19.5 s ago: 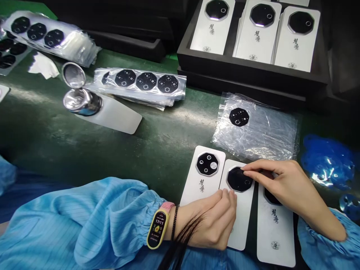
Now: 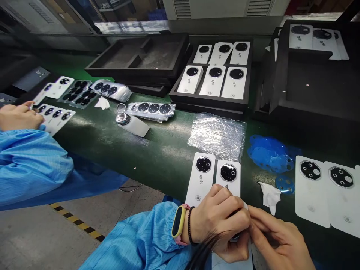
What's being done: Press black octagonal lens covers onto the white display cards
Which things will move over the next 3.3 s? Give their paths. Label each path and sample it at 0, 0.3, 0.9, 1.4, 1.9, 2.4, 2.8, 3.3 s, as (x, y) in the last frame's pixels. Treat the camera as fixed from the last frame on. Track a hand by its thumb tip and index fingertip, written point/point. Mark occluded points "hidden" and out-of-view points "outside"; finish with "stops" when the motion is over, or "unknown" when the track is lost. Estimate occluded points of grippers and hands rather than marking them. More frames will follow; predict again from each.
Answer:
white display card: (236, 244) (237, 245) (240, 247) (247, 248) (247, 251) (249, 253) (252, 254) (255, 255)
left hand: (237, 230)/(244, 225) (238, 231)/(244, 223) (242, 232)/(247, 225) (247, 231)/(252, 227) (242, 234)/(247, 232) (244, 236)/(250, 235) (249, 230)/(250, 234) (254, 216)/(249, 234)
right hand: (245, 220)/(229, 203) (245, 221)/(227, 204) (251, 216)/(237, 207) (257, 221)/(237, 207) (253, 222)/(236, 203) (254, 224)/(237, 204) (257, 223)/(241, 202) (259, 227)/(241, 204)

